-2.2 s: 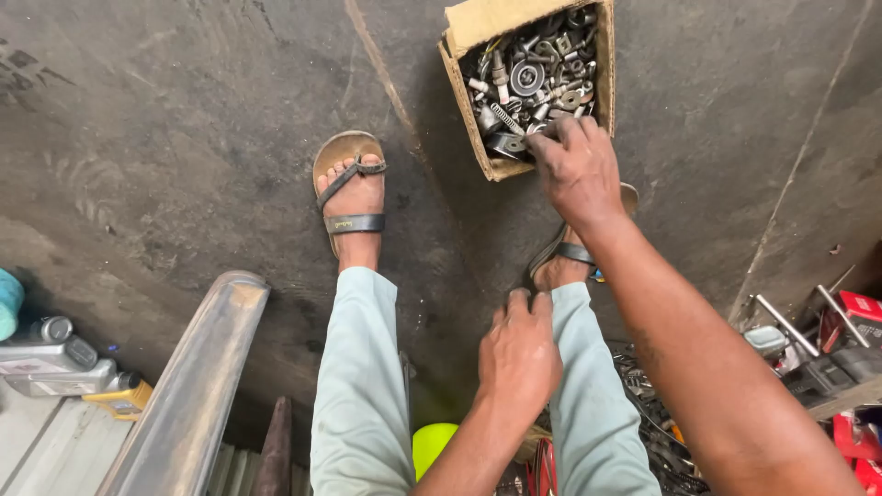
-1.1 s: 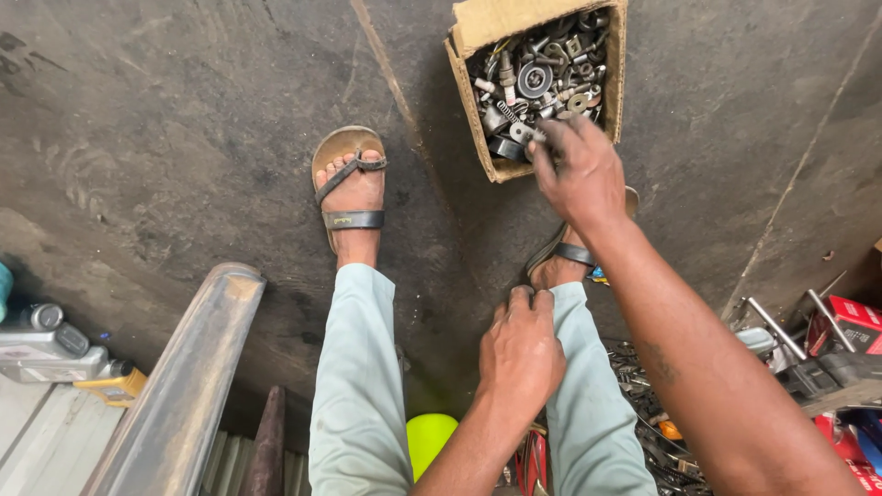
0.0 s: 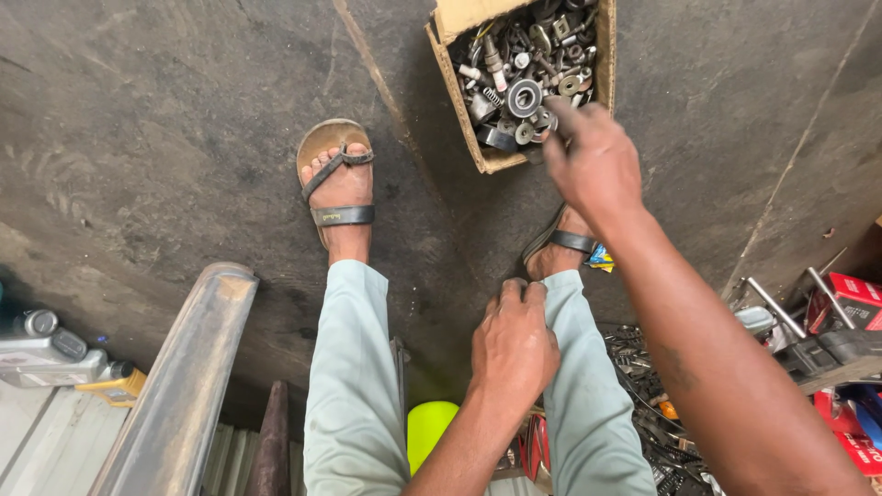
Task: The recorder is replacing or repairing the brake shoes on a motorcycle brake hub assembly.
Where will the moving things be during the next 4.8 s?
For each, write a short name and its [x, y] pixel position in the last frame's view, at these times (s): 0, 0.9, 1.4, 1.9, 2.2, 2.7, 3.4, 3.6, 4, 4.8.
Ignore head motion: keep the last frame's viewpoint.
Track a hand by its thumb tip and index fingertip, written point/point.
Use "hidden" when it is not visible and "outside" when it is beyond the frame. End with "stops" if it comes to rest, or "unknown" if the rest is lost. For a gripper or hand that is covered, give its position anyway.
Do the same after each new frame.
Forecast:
cardboard parts box: [524, 74] [524, 74] [524, 74] [508, 82] [520, 65] [520, 65] [520, 65] [520, 65] [511, 77] [496, 157]
pile of small metal parts: [528, 76] [537, 84] [528, 75] [491, 87] [512, 76] [512, 76] [512, 76] [512, 76] [515, 83] hidden
left hand: [543, 331]/[537, 290] [545, 320]/[539, 283] [535, 327]/[534, 288] [540, 328]/[536, 289] [538, 327]/[534, 288] [531, 324]/[528, 285] [534, 350]/[539, 316] [531, 349]/[533, 313] [536, 354]/[537, 324] [525, 347]/[522, 314]
right hand: [550, 141]/[550, 101] [443, 135]/[470, 69] [480, 167]/[483, 120] [531, 78]/[517, 31] [536, 112]/[551, 52] [539, 130]/[548, 64] [502, 175]/[507, 141] [507, 142]/[517, 132] [443, 156]/[475, 143] [523, 227]/[539, 225]

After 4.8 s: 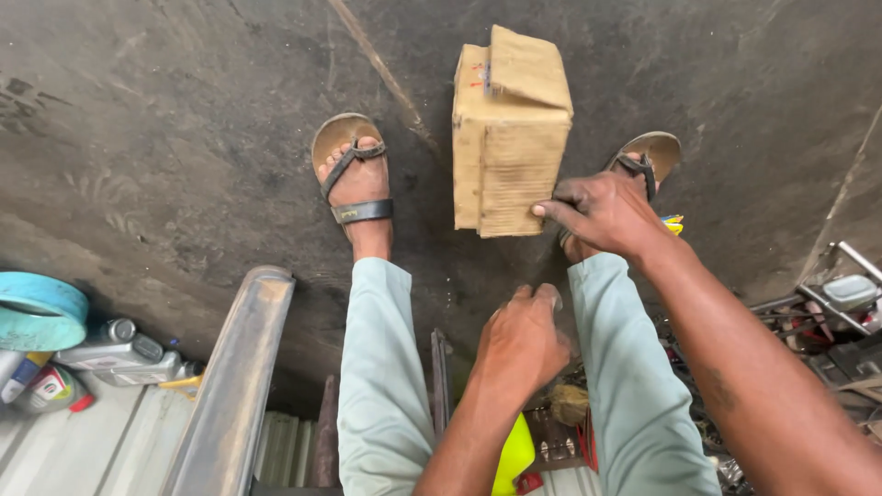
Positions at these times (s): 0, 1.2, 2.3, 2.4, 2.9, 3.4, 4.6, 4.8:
cardboard parts box: [510, 135] [495, 125] [495, 125] [495, 125] [495, 125] [495, 125] [475, 118] [474, 118]
pile of small metal parts: hidden [666, 71] [666, 71] [666, 71] [615, 99] [616, 102] [549, 122] [541, 118]
left hand: [555, 336]/[550, 302] [534, 303]/[517, 254] [556, 296]/[540, 257] [555, 296]/[543, 259] [548, 301]/[536, 261] [543, 294]/[537, 264] [500, 200]/[428, 152] [501, 201]/[424, 144]
right hand: [544, 207]/[563, 204] [768, 79]/[782, 59] [636, 144]/[634, 128] [589, 181]/[590, 133] [572, 156]/[558, 96] [545, 177]/[536, 123] [555, 177]/[555, 151] [555, 151]/[557, 132]

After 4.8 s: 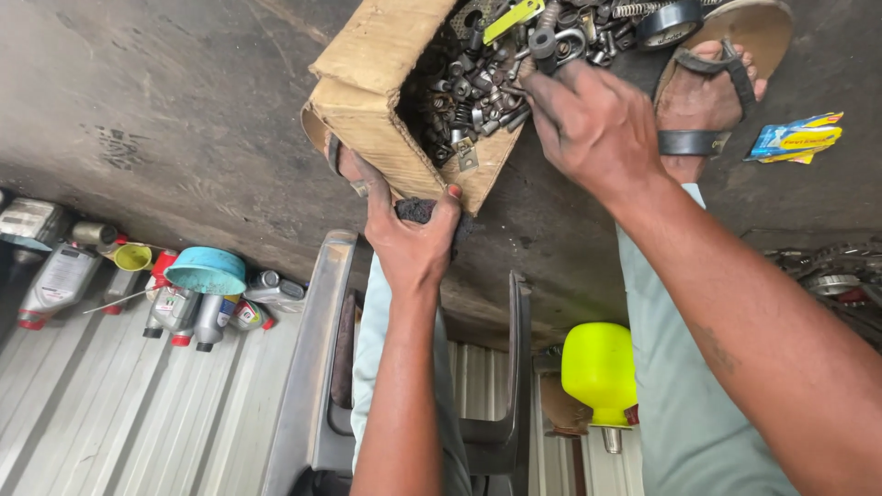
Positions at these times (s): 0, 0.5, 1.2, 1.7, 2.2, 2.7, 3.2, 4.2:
cardboard parts box: [411, 96] [416, 101] [390, 102] [406, 101] [387, 76] stops
pile of small metal parts: [513, 62] [486, 83] [551, 41] stops
black and red rag: [419, 212] [426, 214] [371, 208] [352, 184] [431, 226] [657, 91] [583, 178] outside
left hand: [456, 190]/[356, 145] [466, 193]/[356, 147] [370, 189]/[314, 126] [351, 165]/[310, 77] [437, 203]/[432, 176] [671, 155]/[633, 100] [574, 180]/[582, 173] outside
right hand: [537, 103]/[533, 79] [488, 57]/[487, 38] outside [631, 12]/outside outside [657, 169]/[650, 116] outside outside

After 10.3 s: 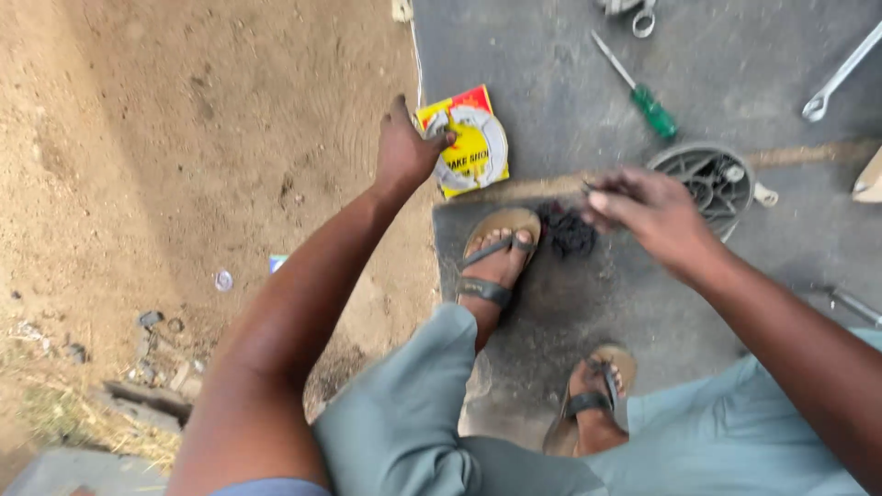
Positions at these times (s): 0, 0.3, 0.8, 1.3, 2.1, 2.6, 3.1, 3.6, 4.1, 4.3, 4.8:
curved silver brake shoe: [440, 154] [442, 177] [432, 168] [491, 210] [512, 179] [489, 235] [443, 226] [417, 214] [475, 195] [486, 190] [492, 188]
curved silver brake shoe: [496, 142] [496, 142] [496, 142] [496, 142] [496, 142] [496, 142] [496, 142] [492, 132] [577, 193] [565, 199] [574, 202]
small dark coil spring: [590, 190] [640, 197] [635, 194] [553, 237] [565, 219] [531, 200] [488, 207] [505, 194] [524, 179] [537, 174] [539, 169]
left hand: [452, 131]/[409, 92] [458, 148]/[424, 100] [428, 163]/[414, 152] [485, 192]/[490, 179] [512, 163]/[507, 133] [490, 210]/[509, 199] [474, 217]/[469, 199] [450, 201]/[440, 189] [510, 187]/[502, 162] [526, 185]/[521, 159] [530, 177]/[525, 163]
right hand: [596, 198]/[591, 193] [653, 194]/[650, 184] [644, 204]/[644, 192] [568, 245]/[564, 227] [577, 236]/[575, 218] [548, 216]/[538, 200] [510, 212]/[508, 203] [489, 154]/[513, 121] [567, 206]/[558, 189] [571, 213]/[557, 189] [577, 223]/[549, 200]

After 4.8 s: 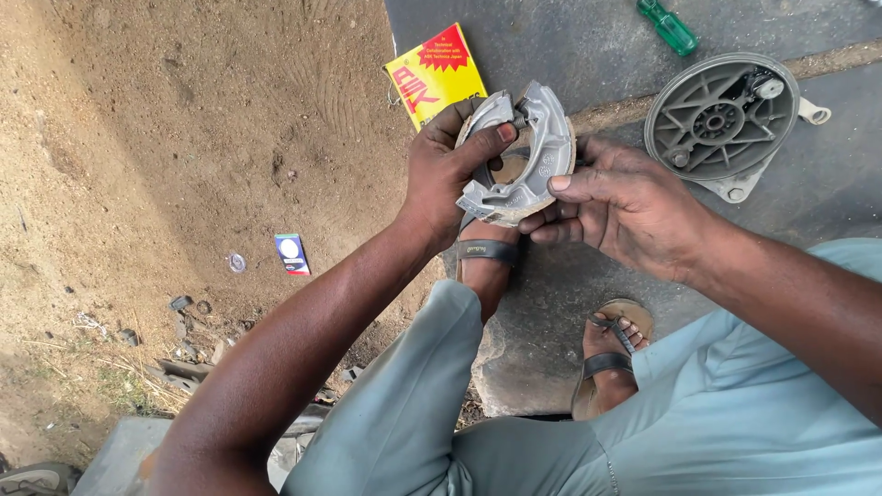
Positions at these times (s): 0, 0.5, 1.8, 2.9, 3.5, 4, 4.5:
curved silver brake shoe: [470, 149] [472, 172] [485, 182] [404, 198] [468, 219] [489, 169] [482, 186]
curved silver brake shoe: [554, 157] [570, 177] [597, 179] [472, 114] [423, 134] [395, 182] [393, 205]
small dark coil spring: [520, 120] [522, 133] hidden [380, 134] [424, 194] [460, 198] [457, 197]
small dark coil spring: hidden hidden hidden [578, 112] [587, 90] [527, 119] [446, 158]
left hand: [507, 131]/[504, 115] [503, 135]/[499, 102] [531, 128]/[522, 118] [387, 111]/[396, 118] [417, 207]/[423, 190] [397, 186]/[413, 163] [407, 170]/[431, 170]
right hand: [562, 181]/[534, 156] [580, 187]/[548, 156] [580, 171]/[563, 135] [613, 109]/[612, 80] [572, 102]/[586, 98] [504, 109]/[502, 116] [458, 166]/[456, 149]

